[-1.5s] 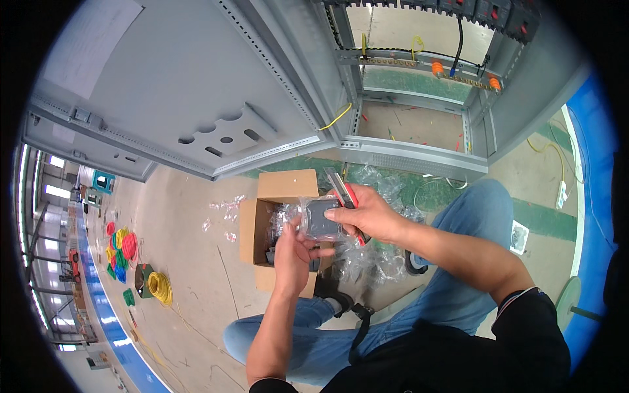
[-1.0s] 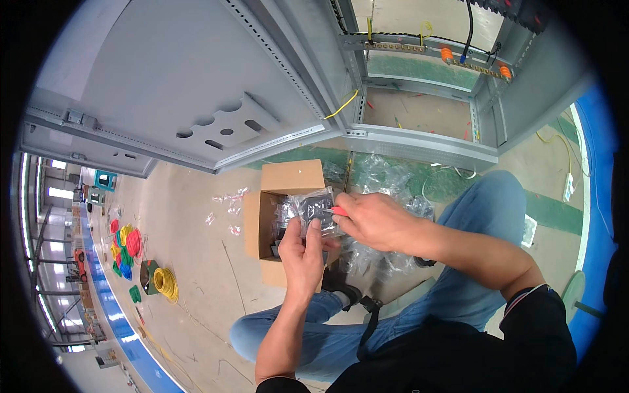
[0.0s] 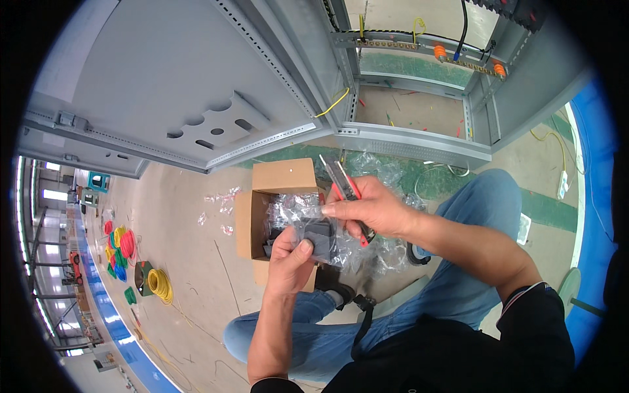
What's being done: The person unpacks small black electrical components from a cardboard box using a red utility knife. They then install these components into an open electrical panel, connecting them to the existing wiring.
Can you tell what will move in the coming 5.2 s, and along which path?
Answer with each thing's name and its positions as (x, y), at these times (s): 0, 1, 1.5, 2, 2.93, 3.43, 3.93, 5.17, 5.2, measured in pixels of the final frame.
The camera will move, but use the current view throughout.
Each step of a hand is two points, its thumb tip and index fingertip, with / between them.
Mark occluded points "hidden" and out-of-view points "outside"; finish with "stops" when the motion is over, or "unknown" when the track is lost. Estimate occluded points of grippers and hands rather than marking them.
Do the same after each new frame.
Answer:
red utility knife: (348, 195) (357, 192) (366, 199) (360, 237) (360, 242) (355, 244) (345, 237) (349, 213) (357, 212)
stack of black plates: (314, 239) (334, 231) (291, 214) (292, 245) hidden hidden hidden hidden hidden
clear plastic bag: (322, 234) (335, 206) hidden hidden hidden hidden hidden hidden hidden
left hand: (308, 240)/(314, 219) (339, 236)/(334, 222) (290, 221)/(290, 214) (288, 247)/(288, 241) (300, 217)/(292, 212) (293, 211)/(282, 214) (270, 203)/(272, 205) (277, 222)/(280, 220) (274, 223)/(277, 219)
right hand: (327, 209)/(332, 212) (349, 201)/(355, 198) (368, 210)/(370, 202) (367, 240)/(367, 234) (366, 248)/(366, 237) (360, 251)/(362, 239) (349, 244)/(352, 230) (347, 218)/(354, 210) (349, 216)/(357, 208)

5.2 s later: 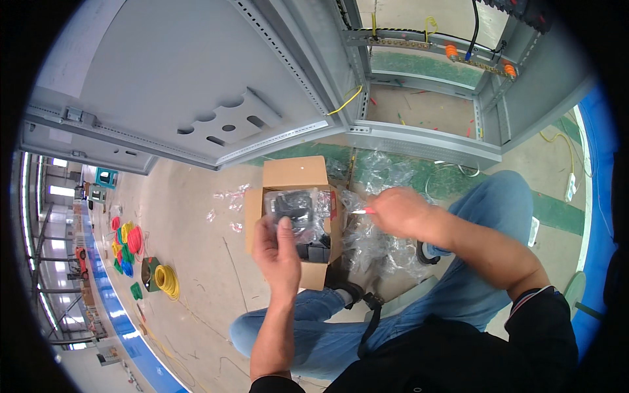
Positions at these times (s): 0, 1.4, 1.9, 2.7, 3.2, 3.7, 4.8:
red utility knife: (371, 210) (362, 197) (360, 205) (357, 216) (358, 209) (362, 205) (365, 225)
stack of black plates: (293, 207) (326, 230) (335, 239) (335, 239) (324, 238) (337, 236) (295, 245)
clear plastic bag: (294, 207) (330, 226) (333, 229) (345, 229) (343, 227) (354, 226) hidden
left hand: (288, 220)/(290, 216) (310, 225)/(313, 206) (326, 227)/(327, 205) (353, 235)/(342, 215) (331, 232)/(326, 211) (342, 235)/(335, 220) (290, 245)/(294, 237)
right hand: (363, 214)/(370, 206) (351, 222)/(352, 219) (349, 225)/(346, 219) (343, 229)/(356, 221) (351, 220)/(360, 221) (353, 216)/(359, 208) (365, 236)/(369, 223)

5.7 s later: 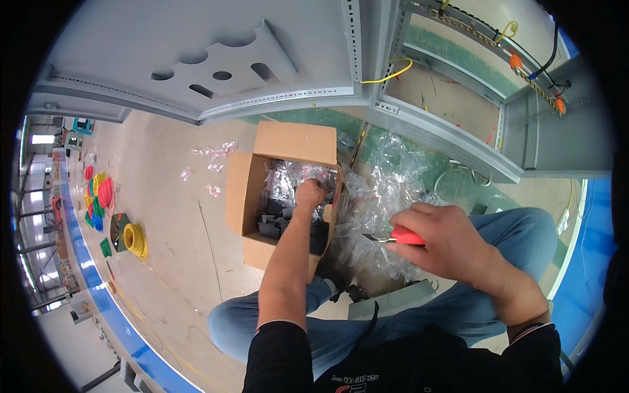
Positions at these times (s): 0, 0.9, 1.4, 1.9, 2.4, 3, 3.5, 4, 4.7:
red utility knife: (405, 237) (410, 225) (394, 228) (380, 237) (406, 215) (409, 218) (413, 232) (397, 235) (397, 230)
stack of black plates: hidden (289, 166) (351, 235) (338, 244) (361, 264) (367, 266) (374, 269) (362, 270) (341, 256)
clear plastic bag: hidden (289, 166) (351, 235) (344, 242) (360, 258) (369, 261) (378, 263) (370, 262) (355, 249)
left hand: (326, 188)/(321, 186) (287, 168)/(288, 174) (344, 244)/(347, 228) (338, 255)/(333, 244) (362, 267)/(357, 251) (369, 283)/(367, 261) (381, 279)/(370, 219) (386, 277)/(369, 255) (357, 255)/(338, 211)
right hand: (397, 250)/(402, 230) (397, 243)/(402, 218) (376, 245)/(376, 220) (396, 246)/(392, 233) (377, 244)/(384, 230) (384, 242)/(383, 238) (385, 256)/(383, 254) (377, 246)/(387, 237) (372, 254)/(378, 248)

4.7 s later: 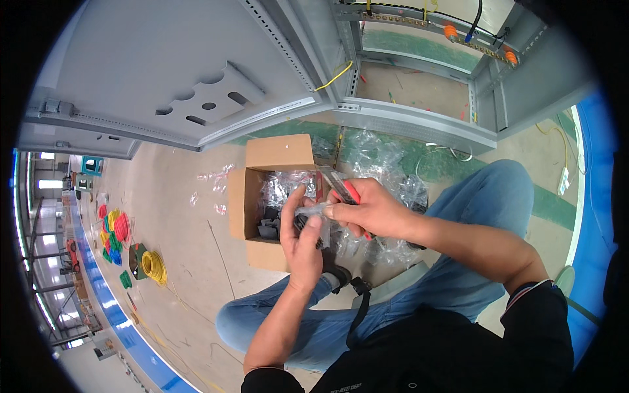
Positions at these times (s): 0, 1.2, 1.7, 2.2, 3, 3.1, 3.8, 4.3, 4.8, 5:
red utility knife: (347, 195) (339, 201) (363, 153) (343, 220) (345, 190) (345, 193) (359, 180) (361, 182) (366, 177) (345, 187)
stack of black plates: (306, 224) (319, 234) (332, 236) (307, 222) (280, 231) (283, 233) hidden hidden hidden hidden
clear plastic bag: (314, 216) (317, 211) (331, 174) hidden hidden hidden hidden hidden hidden hidden
left hand: (317, 220)/(299, 189) (320, 234)/(300, 189) (329, 225)/(329, 198) (294, 222)/(297, 193) (272, 232)/(277, 223) (273, 234)/(280, 225) (293, 205)/(297, 201) (317, 189)/(314, 177) (295, 178)/(293, 175) (276, 176)/(279, 168)
right hand: (326, 216)/(335, 213) (332, 209)/(339, 202) (343, 171)/(351, 171) (322, 225)/(331, 232) (329, 207)/(331, 204) (329, 209)/(331, 206) (335, 197)/(336, 192) (338, 199)/(334, 191) (340, 195)/(339, 183) (339, 198)/(336, 178)

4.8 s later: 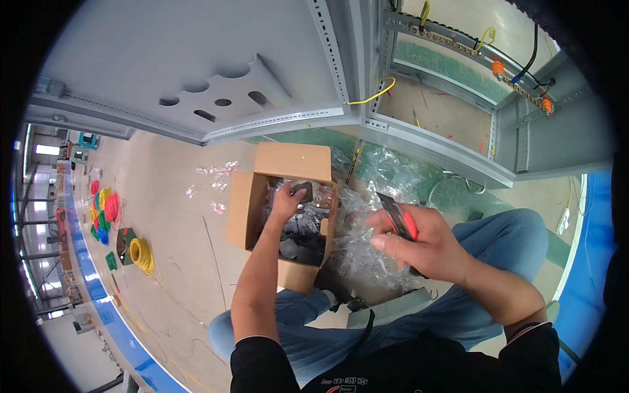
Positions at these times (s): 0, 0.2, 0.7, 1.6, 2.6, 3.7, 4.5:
red utility knife: (405, 226) (378, 228) (354, 240) (385, 227) (384, 236) (408, 210) (396, 216)
stack of black plates: (302, 192) (299, 192) (332, 243) (348, 260) (338, 256) (365, 270) (330, 274)
clear plastic bag: (302, 192) (296, 193) (334, 242) (353, 260) (347, 253) (376, 239) hidden
left hand: (305, 191)/(303, 187) (291, 194)/(294, 184) (330, 256)/(328, 249) (342, 263)/(344, 229) (367, 272)/(342, 220) (370, 278)/(361, 246) (328, 281)/(335, 242)
right hand: (376, 243)/(373, 226) (371, 243)/(370, 219) (363, 257)/(369, 244) (364, 251)/(370, 249) (369, 263)/(371, 259) (386, 224)/(391, 220) (383, 233)/(381, 230)

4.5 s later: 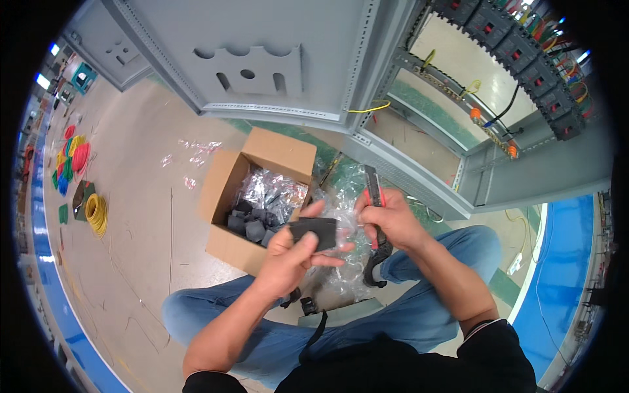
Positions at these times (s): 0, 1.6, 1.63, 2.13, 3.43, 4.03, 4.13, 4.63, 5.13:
red utility knife: (375, 201) (276, 216) (276, 216) hidden hidden hidden hidden hidden hidden
stack of black plates: (314, 234) (328, 209) (329, 215) (358, 199) (447, 129) (499, 130) (495, 124) (480, 128) (469, 122)
single black plate: hidden hidden hidden hidden (513, 139) (516, 143) (514, 136) (507, 122) hidden
left hand: (314, 238)/(324, 207) (318, 204)/(332, 193) (318, 206)/(333, 193) (330, 178)/(363, 179) (453, 120)/(456, 111) (511, 125)/(506, 123) (507, 119)/(503, 122) (489, 108)/(485, 117) (471, 96)/(473, 112)
right hand: (362, 213)/(360, 211) (334, 235)/(319, 178) (333, 237)/(316, 187) (361, 221)/(368, 178) (510, 139)/(506, 134) (514, 151)/(508, 136) (518, 149)/(510, 136) (510, 136)/(502, 150) unknown

